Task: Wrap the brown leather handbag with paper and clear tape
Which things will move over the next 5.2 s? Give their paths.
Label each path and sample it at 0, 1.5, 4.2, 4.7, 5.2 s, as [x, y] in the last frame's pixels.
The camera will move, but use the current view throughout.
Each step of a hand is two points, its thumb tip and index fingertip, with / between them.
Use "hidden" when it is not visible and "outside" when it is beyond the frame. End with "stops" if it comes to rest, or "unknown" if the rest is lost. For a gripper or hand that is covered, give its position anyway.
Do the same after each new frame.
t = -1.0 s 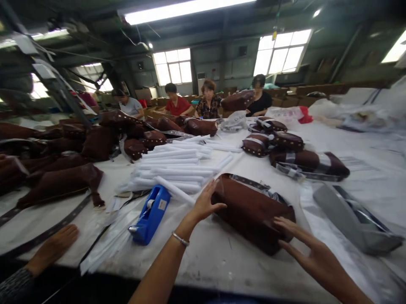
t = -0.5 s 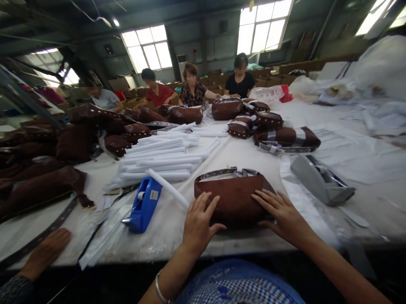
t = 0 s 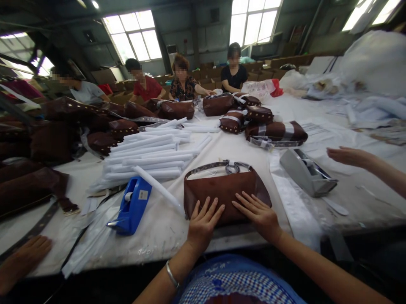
brown leather handbag: [226, 194] [221, 190] [218, 189] [218, 178] [227, 191]
left hand: [211, 215]/[224, 204] [213, 213]/[228, 203] [211, 195]/[210, 183] [205, 191]/[201, 178] [236, 225]/[241, 225]
right hand: [249, 208]/[233, 200] [234, 193]/[228, 179] [239, 196]/[226, 196] [226, 187]/[223, 186] [228, 208]/[218, 203]

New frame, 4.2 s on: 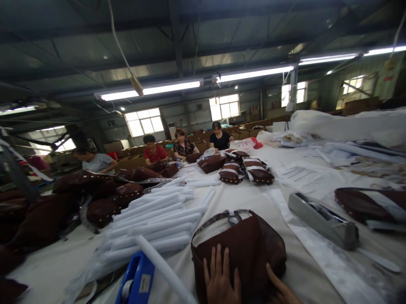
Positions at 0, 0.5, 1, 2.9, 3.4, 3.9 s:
brown leather handbag: [239, 256] [235, 239] [250, 256] [253, 257] [253, 253] [251, 266]
white paper roll: [165, 269] [165, 269] [165, 269] [161, 269] [236, 289] outside
left hand: [232, 268]/[227, 248] [224, 262]/[216, 243] outside [258, 288]/[257, 260] [255, 279]/[252, 257] outside/[266, 273]
right hand: [265, 263]/[251, 267] [247, 251]/[243, 250] [259, 286]/[244, 278] [179, 297]/[175, 270] unknown

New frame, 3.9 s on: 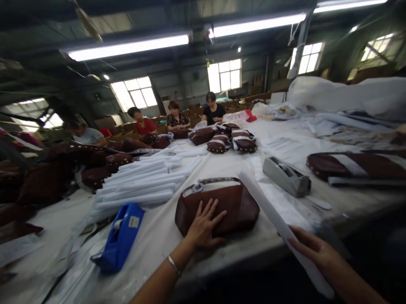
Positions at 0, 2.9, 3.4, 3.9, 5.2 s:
brown leather handbag: [217, 208] [219, 211] [218, 211] [215, 209] [203, 202]
white paper roll: [284, 232] hidden hidden hidden [228, 205]
left hand: [223, 240]/[226, 211] [229, 225]/[236, 212] [229, 227]/[234, 213] [230, 234]/[231, 215] [203, 217]/[207, 199]

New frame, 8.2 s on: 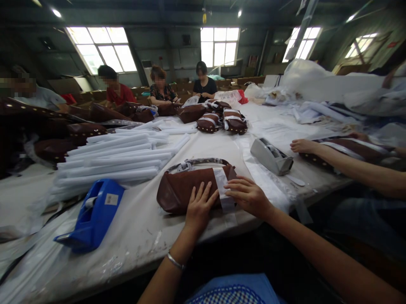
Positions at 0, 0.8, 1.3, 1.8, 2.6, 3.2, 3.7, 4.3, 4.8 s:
brown leather handbag: [195, 187] [200, 186] [201, 187] [202, 187] [201, 187] [202, 188] [202, 187] [203, 190] [203, 191]
left hand: [209, 203]/[219, 190] [215, 209]/[228, 198] [212, 209]/[228, 198] [213, 208]/[228, 197] [215, 209]/[228, 199] [217, 209]/[228, 198] [219, 206]/[225, 198] [223, 208]/[228, 197] [224, 205]/[228, 197]
right hand: [232, 195]/[223, 195] [241, 212]/[231, 208] [239, 224]/[233, 221] [240, 234]/[237, 236] [241, 221]/[234, 212] [237, 208]/[226, 204] [237, 211]/[231, 214] [237, 211]/[229, 213] [238, 210]/[227, 212]

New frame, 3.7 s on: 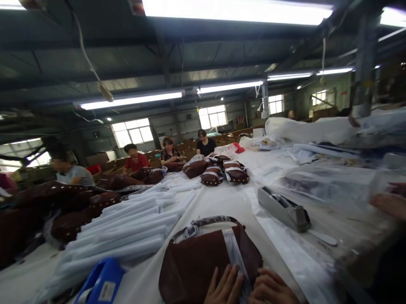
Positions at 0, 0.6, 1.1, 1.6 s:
right hand: [256, 301]/outside [258, 300]/outside [258, 299]/outside outside

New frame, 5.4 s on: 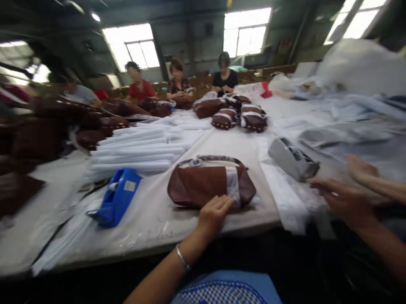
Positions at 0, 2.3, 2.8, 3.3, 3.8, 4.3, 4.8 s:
brown leather handbag: [211, 185] [209, 188] [212, 189] [205, 186] [198, 179] [199, 175] [199, 172]
white paper roll: [255, 201] hidden [256, 202] [254, 182] [241, 160] [237, 158] [239, 153]
translucent white paper strip: [233, 184] hidden [233, 188] [229, 177] [220, 161] [218, 157] [218, 157]
translucent white paper strip: hidden hidden hidden hidden [287, 191] [288, 201] [249, 207]
left hand: [226, 209]/[238, 200] [184, 202]/[192, 195] [182, 205]/[191, 196] [181, 207]/[189, 197] [178, 204]/[180, 188] [180, 199]/[179, 185] [180, 198]/[179, 183]
right hand: [313, 183]/[308, 180] [217, 184]/[212, 172] unknown

